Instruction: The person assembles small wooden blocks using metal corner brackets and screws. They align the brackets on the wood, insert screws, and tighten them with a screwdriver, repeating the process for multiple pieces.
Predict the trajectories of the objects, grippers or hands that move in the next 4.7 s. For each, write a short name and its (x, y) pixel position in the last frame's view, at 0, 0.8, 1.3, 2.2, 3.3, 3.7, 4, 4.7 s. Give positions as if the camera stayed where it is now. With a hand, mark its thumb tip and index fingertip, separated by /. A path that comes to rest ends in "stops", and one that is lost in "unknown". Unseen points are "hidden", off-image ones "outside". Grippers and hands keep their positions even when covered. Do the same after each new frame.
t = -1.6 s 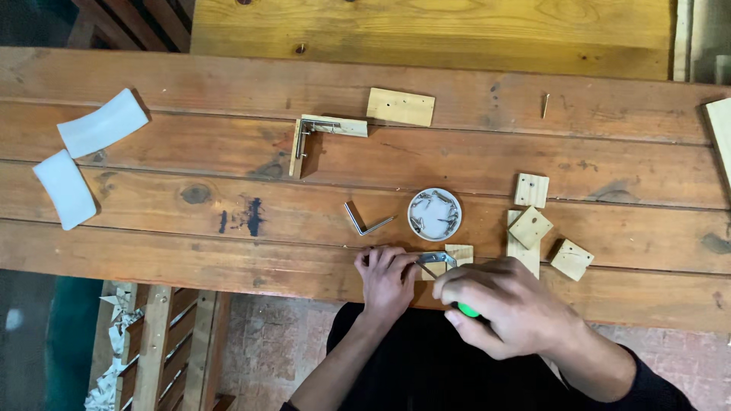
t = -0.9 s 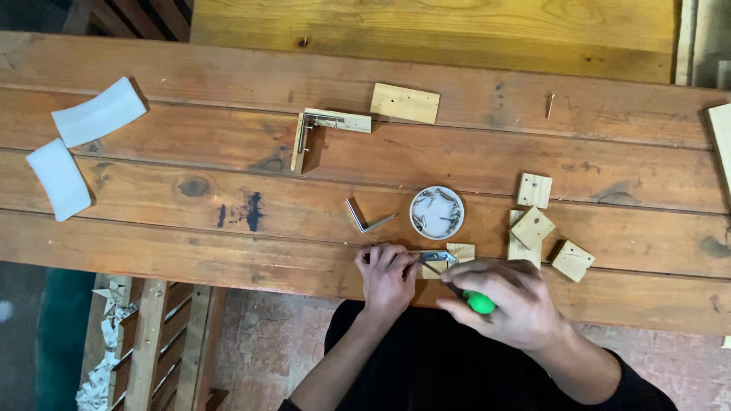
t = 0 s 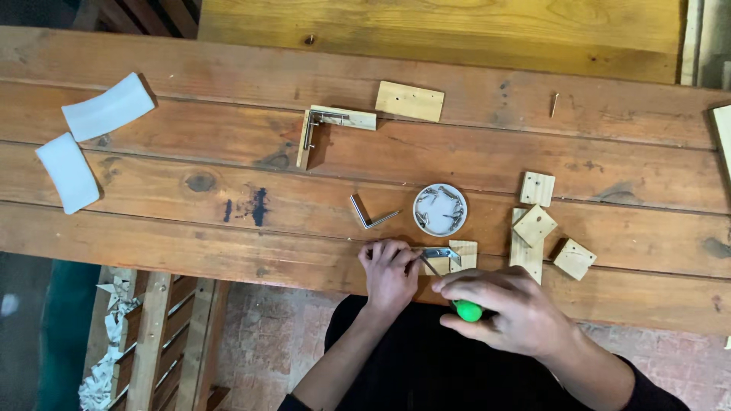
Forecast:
screwdriver with green and black handle: (444, 282) (458, 281) (509, 275) (505, 265) (496, 270) (496, 272) (566, 299) (500, 238)
left hand: (416, 259)/(417, 260) (424, 262)/(417, 260) (419, 259)/(424, 252) (439, 255)/(439, 251) (439, 254)/(438, 252) (441, 254)/(439, 252) (431, 260)/(436, 253) (432, 260)/(434, 255)
right hand: (438, 326)/(443, 296) (445, 323)/(474, 280) (523, 321)/(526, 280) (537, 312)/(519, 289) (495, 312)/(499, 289) (487, 315)/(495, 284) (581, 345)/(581, 302) (486, 288)/(480, 276)

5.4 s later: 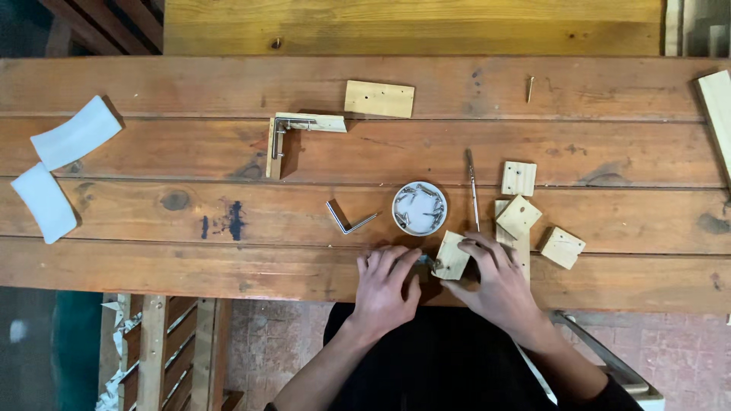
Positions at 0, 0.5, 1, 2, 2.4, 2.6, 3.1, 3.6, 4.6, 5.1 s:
wooden block with metal corner bracket: (413, 265) (387, 269) (387, 269) (401, 271) (383, 271) (383, 271) (396, 270) (389, 273) (389, 268) (397, 280)
rectangular wooden block with drilled holes: (452, 256) (455, 263) (442, 264) (460, 270) (457, 294) (454, 291) (468, 273) (450, 269) (433, 267) (425, 266)
left hand: (416, 275)/(420, 253) (439, 272)/(440, 252) (420, 265)/(423, 252) (404, 284)/(398, 252) (430, 307)/(427, 260) (443, 312)/(436, 266) (384, 297)/(370, 251) (377, 297)/(380, 266) (396, 292)/(400, 244) (387, 295)/(400, 243)
right hand: (447, 283)/(459, 245) (445, 292)/(474, 253) (467, 280)/(477, 237) (460, 288)/(478, 241) (462, 305)/(470, 306) (465, 303)/(466, 280) (465, 294)/(474, 252) (448, 289)/(453, 251) (442, 281)/(444, 253) (434, 281)/(431, 270)

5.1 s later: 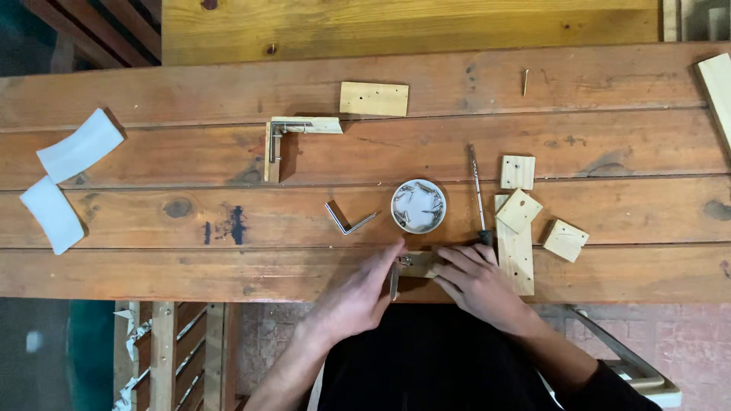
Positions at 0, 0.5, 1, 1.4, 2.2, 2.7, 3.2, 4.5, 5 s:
left hand: (388, 293)/(398, 241) (408, 289)/(401, 244) (416, 288)/(406, 248) (408, 288)/(404, 247) (405, 288)/(394, 247) (407, 292)/(396, 249) (400, 291)/(404, 252) (402, 300)/(401, 253) (400, 304)/(400, 259)
right hand: (435, 278)/(431, 267) (430, 275)/(429, 266) (434, 277)/(435, 254) (431, 276)/(434, 259) (433, 274)/(434, 270) (427, 269)/(432, 266) (425, 270)/(423, 261) (420, 276)/(426, 263) (418, 275)/(428, 265)

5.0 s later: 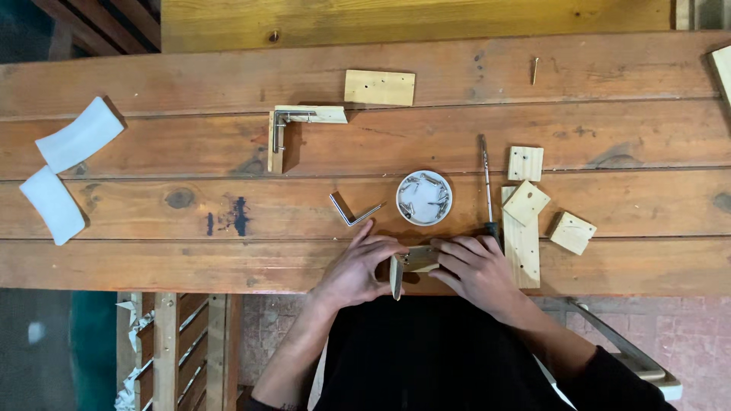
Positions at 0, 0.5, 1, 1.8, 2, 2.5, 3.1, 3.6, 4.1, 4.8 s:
small metal screw: hidden hidden hidden hidden hidden hidden hidden hidden (412, 206) (429, 252)
left hand: (406, 297)/(406, 252) (414, 293)/(406, 252) (405, 287)/(402, 251) (409, 291)/(403, 252) (409, 290)/(404, 245) (406, 334)/(409, 321) (420, 300)/(415, 253) (425, 308)/(417, 260) stops
right hand: (425, 268)/(435, 258) (428, 268)/(435, 258) (426, 268)/(435, 257) (424, 268)/(436, 261) (423, 266)/(436, 259) (427, 271)/(429, 253) (434, 269)/(437, 260) (430, 241)/(424, 234) (413, 207)/(413, 207) (433, 255)/(430, 252)

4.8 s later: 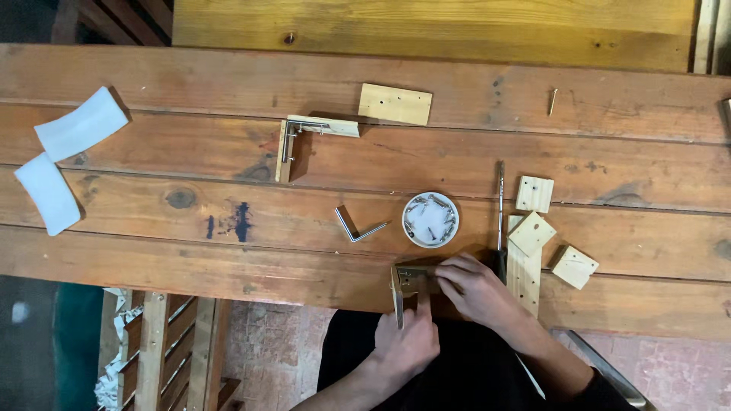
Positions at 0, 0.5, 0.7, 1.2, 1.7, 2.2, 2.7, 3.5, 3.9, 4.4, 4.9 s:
screwdriver with green and black handle: (499, 248) (499, 248) (499, 248) (499, 248) (499, 248) (499, 248) (465, 244) (491, 316) (483, 311) (477, 315) (475, 313)
left hand: (428, 326)/(420, 277) (426, 325)/(420, 276) (427, 320)/(420, 280) (425, 315)/(420, 277) (426, 315)/(420, 274) (424, 313)/(418, 274) (424, 306)/(419, 275) (424, 304)/(421, 275) (425, 303)/(421, 276) (425, 309)/(421, 278) (432, 303)/(432, 278)
right hand: (437, 278)/(433, 275) (433, 278)/(426, 271) (434, 279)/(429, 271) (433, 275)/(428, 267) (433, 278)/(428, 273) (464, 281)/(472, 264) (472, 284)/(444, 261) (498, 345)/(509, 316) (487, 335)/(500, 309) (470, 336)/(491, 314) (469, 336)/(491, 312)

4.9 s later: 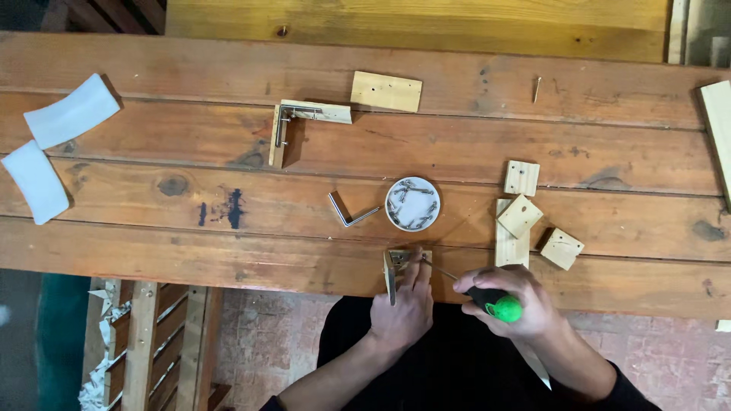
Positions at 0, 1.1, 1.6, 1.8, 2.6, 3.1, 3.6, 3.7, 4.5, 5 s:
screwdriver with green and black handle: (466, 287) (458, 292) (458, 283) (457, 285) (462, 281) (458, 284) (454, 275) (455, 267) stops
right hand: (461, 309)/(481, 282) (465, 353)/(463, 304) (456, 332)/(465, 289) (451, 327)/(466, 293) (481, 317)/(476, 301) (477, 334)/(469, 315) (459, 318)/(464, 286) (453, 308)/(460, 270) (453, 283)/(468, 263) (465, 276)/(459, 256)

